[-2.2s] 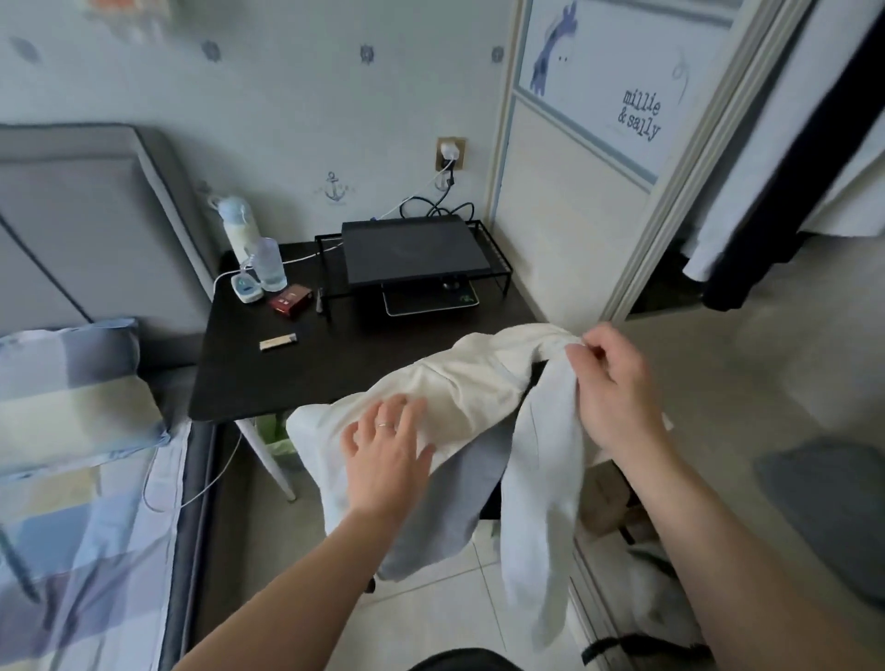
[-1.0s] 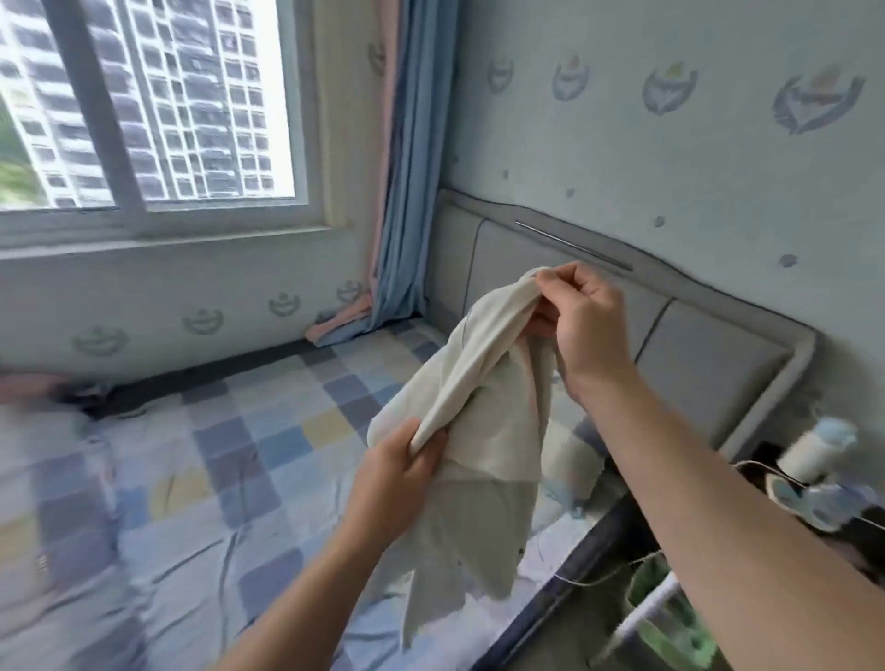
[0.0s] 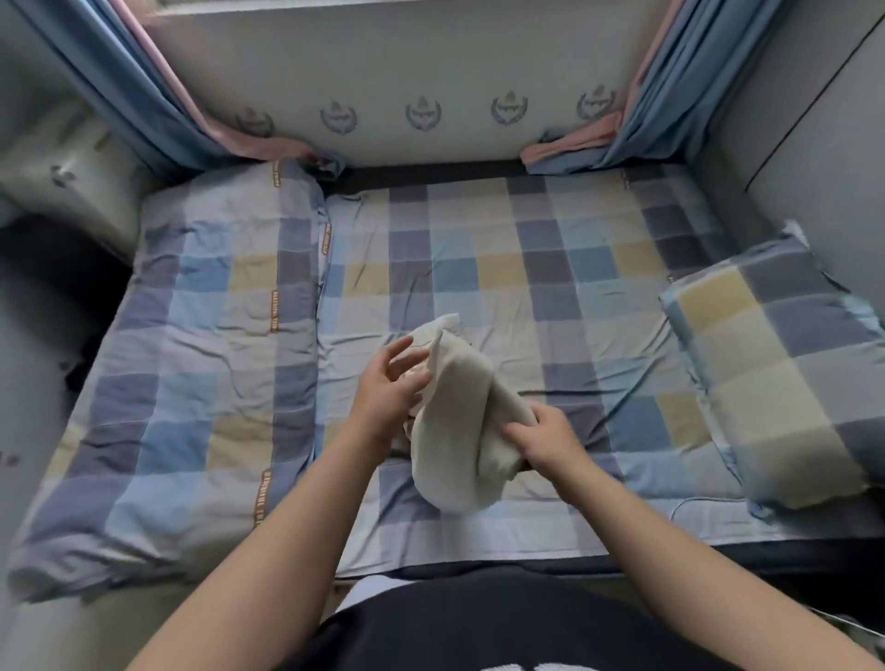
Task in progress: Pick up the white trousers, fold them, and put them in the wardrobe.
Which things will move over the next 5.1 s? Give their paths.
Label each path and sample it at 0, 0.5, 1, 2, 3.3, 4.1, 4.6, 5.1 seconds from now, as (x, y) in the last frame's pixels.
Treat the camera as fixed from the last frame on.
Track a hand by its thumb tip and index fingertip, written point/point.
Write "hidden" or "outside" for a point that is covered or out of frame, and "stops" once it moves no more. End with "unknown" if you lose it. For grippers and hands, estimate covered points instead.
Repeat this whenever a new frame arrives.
white trousers: (459, 422) (464, 385) (458, 400) (479, 426) (523, 406) (469, 460) (472, 486) (513, 470)
left hand: (431, 375)/(414, 342) (476, 379)/(487, 363) (440, 345)/(454, 352) (468, 392)/(467, 406) (497, 414)/(492, 411) (452, 370)/(459, 403) (480, 376)/(463, 405) (406, 401)/(429, 383)
right hand: (502, 431)/(499, 427) (509, 346)/(498, 354) (474, 416)/(474, 380) (499, 286)/(485, 291) (531, 286)/(524, 287) (471, 451)/(471, 427) (474, 441)/(475, 420) (506, 407)/(517, 403)

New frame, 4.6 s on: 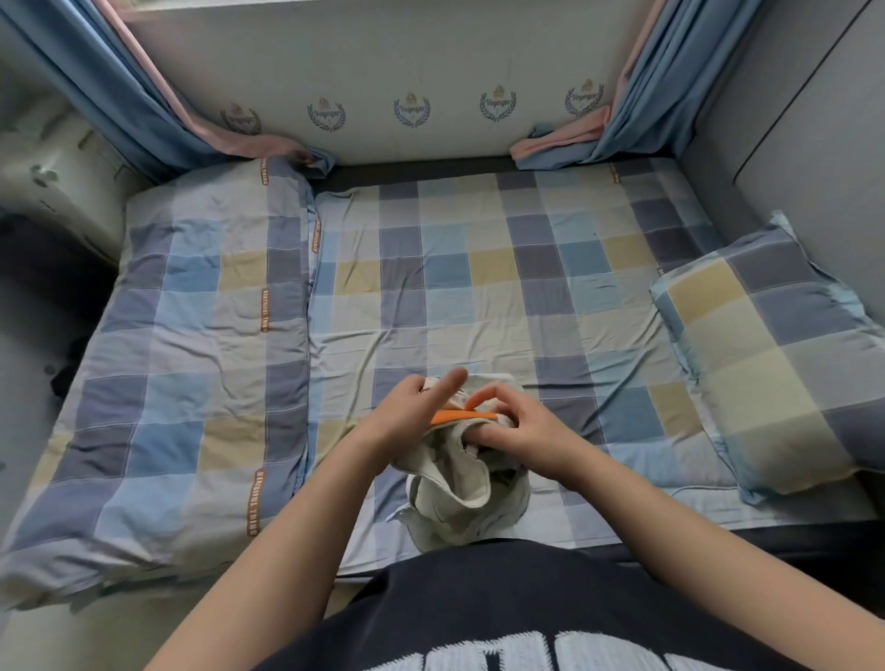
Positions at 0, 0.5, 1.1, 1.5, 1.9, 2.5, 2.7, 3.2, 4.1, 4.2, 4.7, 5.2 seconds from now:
white trousers: (463, 477) (505, 460) (469, 442) (465, 441) (494, 418) (494, 417) (479, 433) (463, 432) (459, 447) (458, 441) (446, 348) outside
left hand: (470, 366)/(454, 397) (397, 393)/(420, 375) (351, 387)/(365, 388) (346, 413)/(346, 417) (468, 392)/(457, 380) (441, 399)/(453, 387) (380, 383)/(394, 368) (301, 428)/(315, 418) (310, 434)/(321, 421) (319, 420)/(327, 407) (262, 265)/(267, 284) outside
right hand: (465, 431)/(466, 411) (496, 397)/(508, 393) (571, 381)/(558, 376) (569, 366)/(551, 360) (487, 330)/(470, 333) (517, 323)/(502, 326) (555, 349)/(538, 355) (632, 375)/(619, 381) (602, 400)/(589, 393) (595, 401)/(585, 388) (627, 227)/(636, 252) outside

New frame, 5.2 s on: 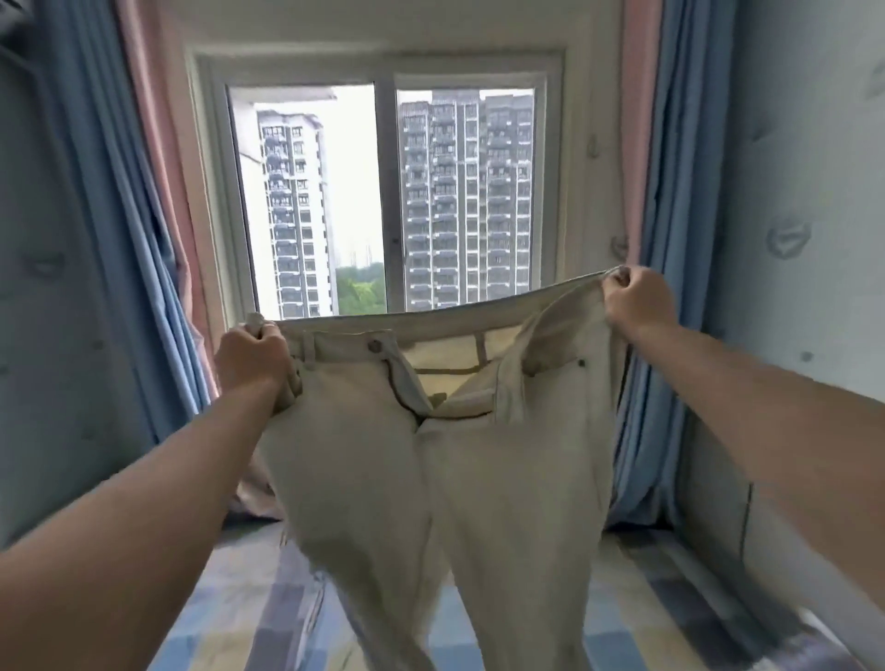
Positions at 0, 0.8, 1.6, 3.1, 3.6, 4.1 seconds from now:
white trousers: (449, 477) (420, 392) (429, 396) outside outside outside
left hand: (261, 325)/(270, 340) (385, 225)/(411, 228) (370, 244)/(376, 224) unknown
right hand: (610, 276)/(606, 295) (445, 199)/(451, 212) (515, 269)/(525, 283) outside outside (85, 515)/(92, 552)

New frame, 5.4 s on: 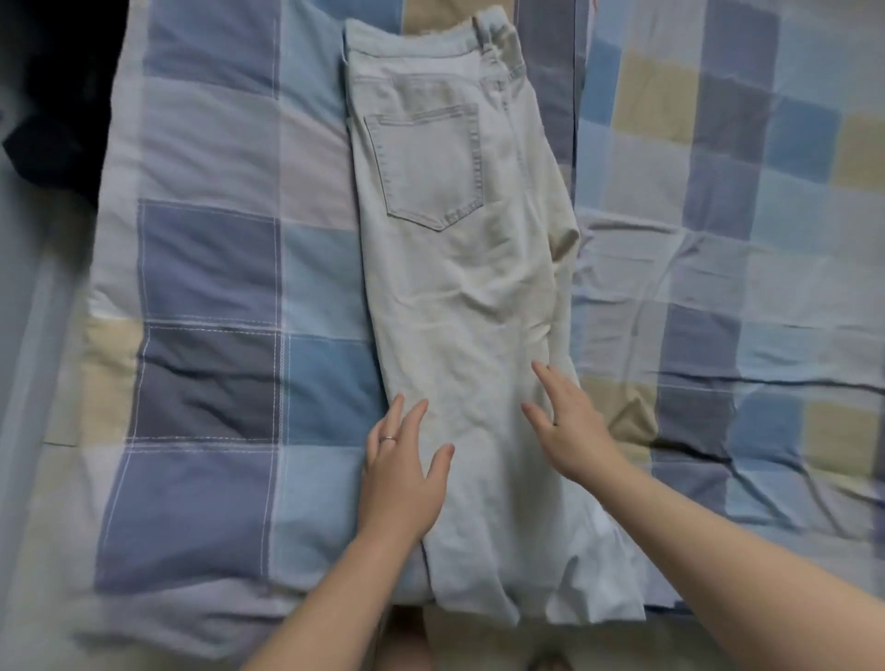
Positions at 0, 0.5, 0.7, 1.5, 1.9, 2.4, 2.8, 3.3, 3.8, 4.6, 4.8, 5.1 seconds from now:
white trousers: (477, 325) (485, 368) (495, 404) (559, 497) (530, 475) (534, 490) (567, 549) outside outside outside outside outside
left hand: (449, 445)/(425, 399) (485, 590)/(464, 564) (489, 604)/(479, 595) outside (571, 629)/(528, 612) (580, 636)/(557, 621) outside outside outside outside outside outside
right hand: (524, 400)/(535, 360) (550, 535)/(570, 499) (551, 563)/(568, 514) (669, 636)/(664, 630) (634, 614)/(641, 564) (606, 602)/(605, 548) outside outside outside outside outside outside

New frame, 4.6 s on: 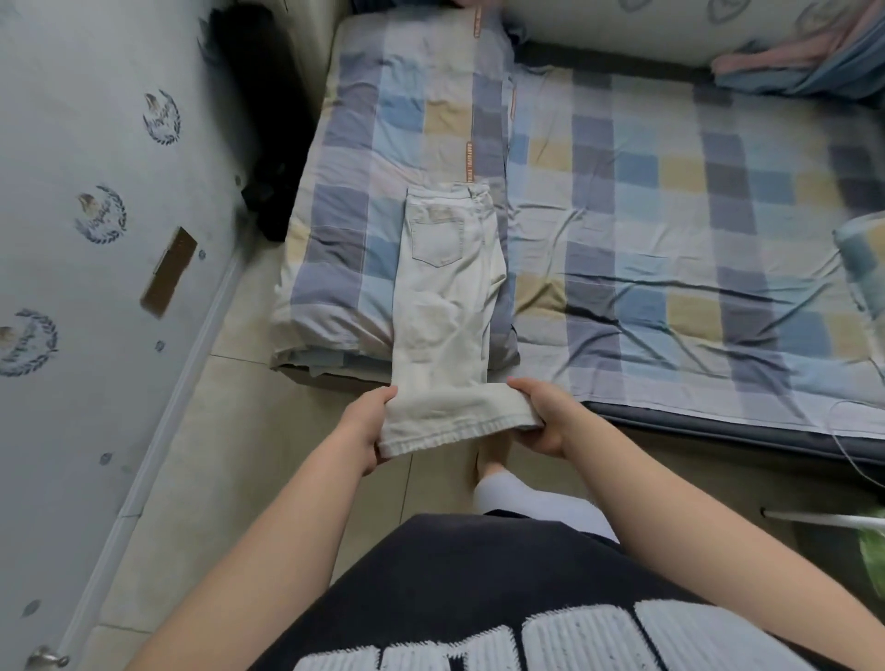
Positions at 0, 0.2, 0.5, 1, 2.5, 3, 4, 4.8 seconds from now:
white trousers: (448, 325) (461, 274) (465, 226) (455, 233) (452, 248) (451, 276) (451, 239) (448, 253)
left hand: (397, 390)/(406, 398) (411, 307)/(419, 319) (415, 219)/(428, 230) (421, 156)/(425, 166) (426, 314)/(417, 319) (420, 354)/(409, 361) (438, 215)/(418, 200) (434, 247)/(404, 259)
right hand: (500, 384)/(494, 392) (510, 307)/(505, 316) (506, 218)/(499, 231) (490, 158)/(484, 162) (485, 330)/(490, 329) (490, 351)/(496, 348) (467, 213)/(466, 218) (469, 237)/(480, 253)

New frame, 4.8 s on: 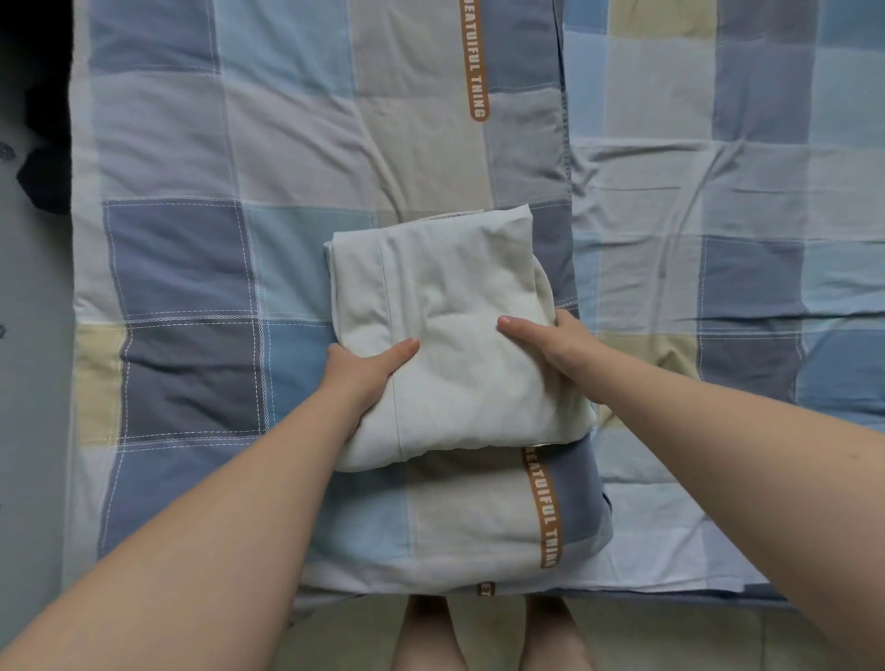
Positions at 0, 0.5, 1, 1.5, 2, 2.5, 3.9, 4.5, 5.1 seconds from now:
white trousers: (449, 339) (473, 526) outside hidden hidden hidden hidden outside outside
left hand: (416, 339)/(356, 346) (421, 517)/(413, 529) outside/(471, 616) unknown
right hand: (497, 320)/(519, 315) (527, 511)/(524, 513) outside unknown

